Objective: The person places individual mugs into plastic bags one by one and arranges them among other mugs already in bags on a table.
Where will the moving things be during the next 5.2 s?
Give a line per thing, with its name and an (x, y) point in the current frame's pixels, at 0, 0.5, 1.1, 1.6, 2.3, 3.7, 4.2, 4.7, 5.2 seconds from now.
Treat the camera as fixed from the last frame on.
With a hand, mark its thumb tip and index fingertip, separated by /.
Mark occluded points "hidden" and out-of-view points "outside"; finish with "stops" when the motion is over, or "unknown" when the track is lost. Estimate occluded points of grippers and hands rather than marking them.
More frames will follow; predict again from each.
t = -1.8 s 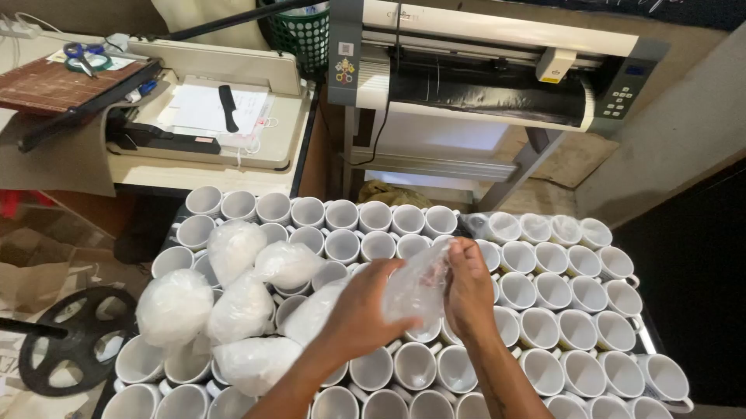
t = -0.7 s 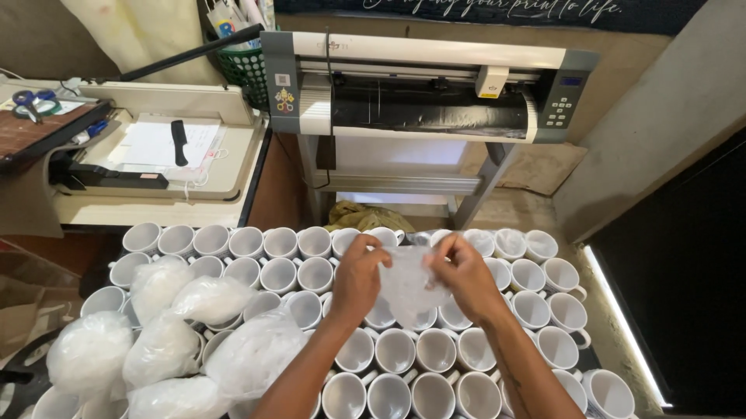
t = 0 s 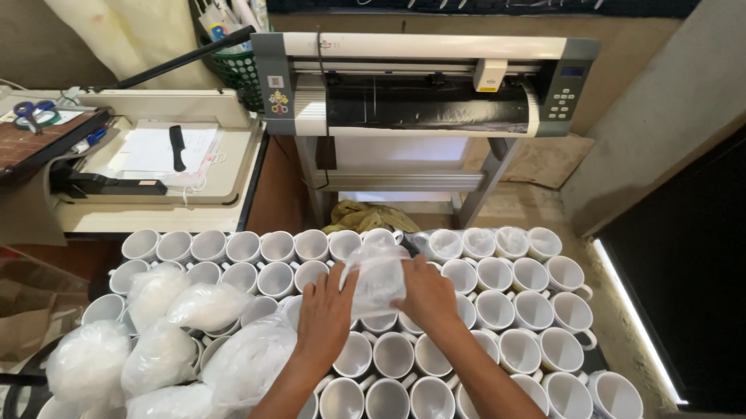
white mug with yellow print: (379, 241) (379, 241) (377, 242) (408, 224) (395, 265) (389, 307) (382, 313) (391, 314) (392, 313)
small clear plastic bag: (377, 280) (349, 284) (353, 286) (377, 285) (391, 255) (398, 301) (392, 298) (387, 302) (395, 302)
left hand: (337, 304)/(353, 267) (313, 296)/(311, 257) (321, 302)/(318, 262) (343, 295)/(343, 256) (407, 299)/(427, 269) (365, 277)/(396, 279) (349, 284)/(387, 277) (371, 293)/(400, 284) (361, 295)/(399, 289)
right hand: (393, 302)/(404, 262) (389, 229)/(391, 223) (369, 260)/(382, 222) (409, 251)/(436, 209) (403, 329)/(407, 290) (405, 354)/(411, 295) (444, 241)/(441, 240) (387, 296)/(385, 284) (424, 260)/(419, 262)

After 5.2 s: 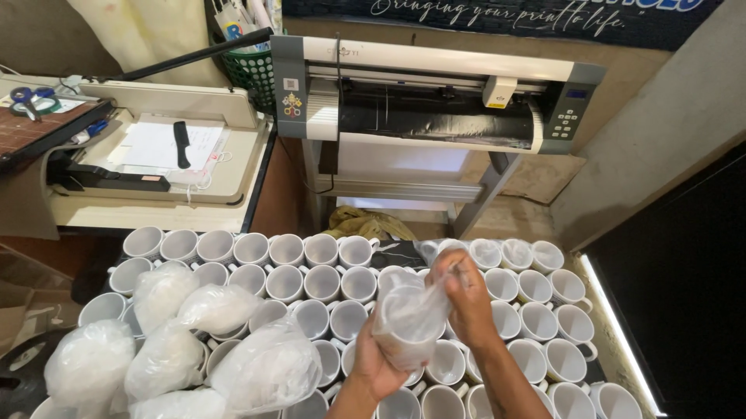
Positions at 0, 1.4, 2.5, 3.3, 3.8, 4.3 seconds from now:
white mug with yellow print: (407, 325) (389, 299) (411, 235) (415, 251) stops
small clear plastic bag: (411, 314) (389, 292) (408, 233) (415, 252) stops
left hand: (374, 305)/(412, 300) (363, 281)/(388, 282) (393, 259)/(387, 243) (393, 262)/(401, 241) (398, 245)/(408, 241) (387, 243)/(398, 231)
right hand: (447, 273)/(439, 275) (409, 310)/(408, 296) (406, 240)/(421, 214) (433, 233)/(427, 227) (447, 243)/(447, 245) (447, 243)/(442, 230)

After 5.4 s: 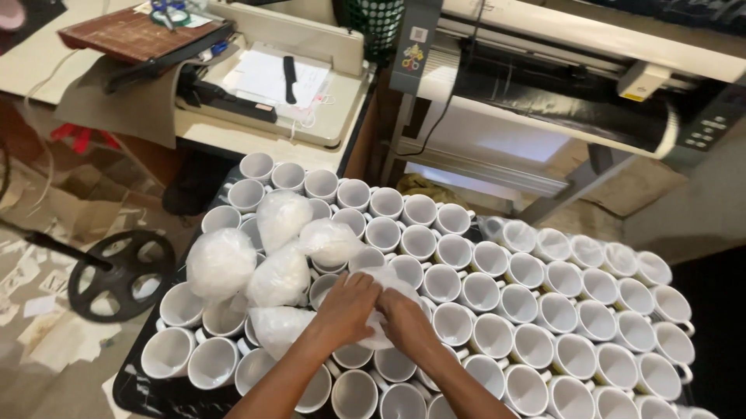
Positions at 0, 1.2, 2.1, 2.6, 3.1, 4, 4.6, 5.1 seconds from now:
white mug with yellow print: (453, 219) (453, 219) (453, 219) (453, 219) (453, 219) (449, 220) (482, 197) (482, 265)
small clear plastic bag: hidden (439, 261) (452, 267) (461, 300) (479, 278) (455, 268) (462, 269) (482, 254)
large plastic pack of bags: (382, 305) (365, 303) stops
left hand: (372, 334)/(382, 292) (432, 257)/(433, 258) (409, 239)/(401, 228) (443, 269)/(444, 264) (447, 291)/(467, 277) (421, 271)/(426, 238) (426, 266)/(431, 236) (467, 259)/(483, 234)
right hand: (384, 319)/(377, 305) (437, 273)/(449, 244) (518, 271)/(509, 272) (486, 278)/(479, 281) (486, 286)/(504, 258) (439, 225)/(457, 203) (476, 206)/(505, 183) (490, 315)/(483, 283)

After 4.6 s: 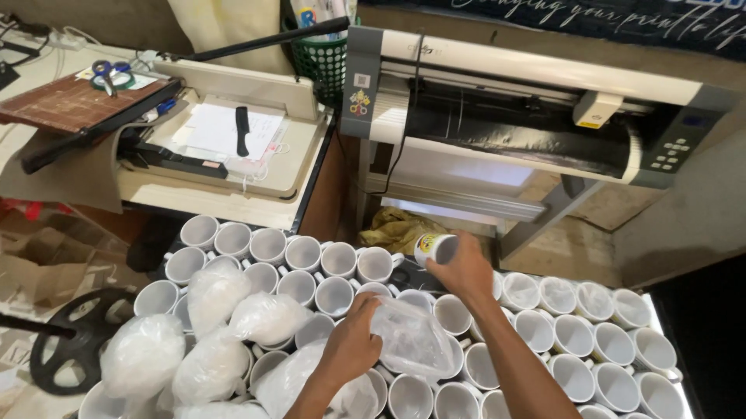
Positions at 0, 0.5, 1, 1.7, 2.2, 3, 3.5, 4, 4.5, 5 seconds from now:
white mug with yellow print: (436, 249) (438, 334) (472, 311) (464, 345) (441, 358) (448, 360) (450, 363) (447, 366) (431, 348) (426, 336)
small clear plastic bag: (414, 338) (432, 322) (460, 305) (468, 357) (444, 355) (441, 349) (453, 349) (446, 357) (432, 342) (427, 329)
left hand: (374, 338)/(379, 301) (414, 330)/(431, 299) (442, 365)/(452, 342) (426, 306)/(425, 280) (407, 309)/(437, 313) (412, 323)/(460, 323) (417, 326)/(463, 325) (413, 323)/(453, 326) (395, 315)/(434, 316) (393, 303)/(422, 301)
right hand: (430, 261)/(459, 232) (448, 389)/(433, 357) (444, 349)/(484, 312) (456, 391)/(487, 328) (478, 354)/(515, 297) (452, 387)/(459, 314) (481, 308)/(475, 301) (458, 380)/(471, 365) (478, 388)/(476, 367) (428, 372)/(462, 301)

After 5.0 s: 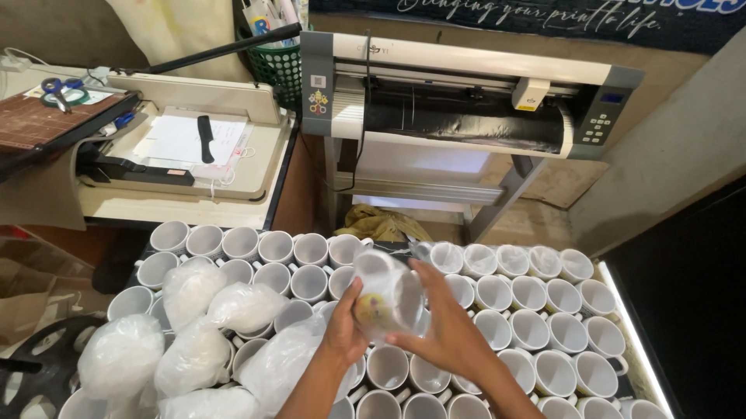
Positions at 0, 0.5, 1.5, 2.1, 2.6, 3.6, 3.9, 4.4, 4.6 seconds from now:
white mug with yellow print: (386, 303) (397, 222) (393, 254) (393, 252) (399, 256) (405, 258) stops
small clear plastic bag: (387, 298) (397, 225) (390, 255) (390, 252) (396, 256) (405, 259) (404, 253) stops
large plastic pack of bags: (286, 365) (286, 365) (286, 365) (286, 365) (286, 365) (286, 365) (286, 365) (297, 368) (313, 352)
left hand: (356, 280)/(384, 277) (355, 263)/(362, 257) (359, 292)/(364, 288) (346, 291)/(349, 283) (364, 281)/(363, 273) (384, 267)/(394, 241) (372, 258)/(375, 238) (301, 331)/(293, 320) (294, 386)/(294, 339)
right hand: (389, 332)/(413, 266) (397, 226)/(416, 200) (394, 270)/(389, 242) (384, 254)/(395, 238) (390, 240)/(400, 239) (436, 252)/(431, 247) (432, 246)/(429, 234) (325, 369)/(324, 370) (297, 391)/(296, 360)

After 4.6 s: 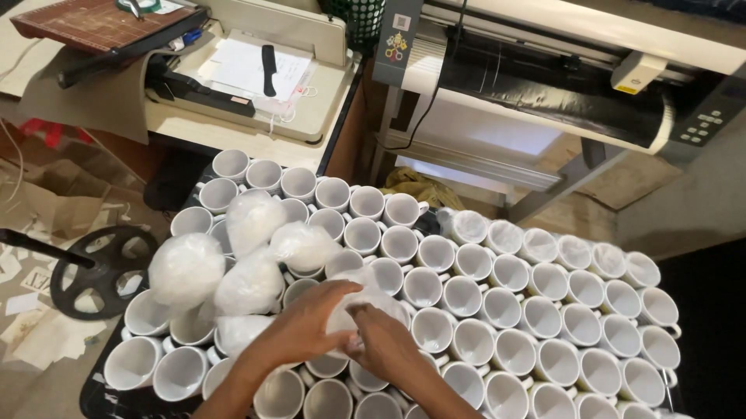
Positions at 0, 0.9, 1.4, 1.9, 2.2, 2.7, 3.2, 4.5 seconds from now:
small clear plastic bag: hidden (367, 301) (402, 298) (424, 283) (442, 309) (441, 294) (414, 270) (404, 256)
large plastic pack of bags: (361, 308) (339, 306) (340, 317) stops
left hand: (353, 339)/(357, 293) (333, 321)/(339, 298) (379, 314)/(384, 289) (371, 255)/(379, 272) (438, 276)/(430, 285) (410, 293)/(415, 293) (372, 276)/(391, 251) (374, 267)/(382, 236)
right hand: (349, 344)/(349, 313) (390, 316)/(392, 289) (422, 316)/(441, 285) (477, 284)/(474, 283) (452, 296)/(451, 288) (434, 324)/(450, 264) (430, 302)/(436, 254) (399, 212)/(421, 186)

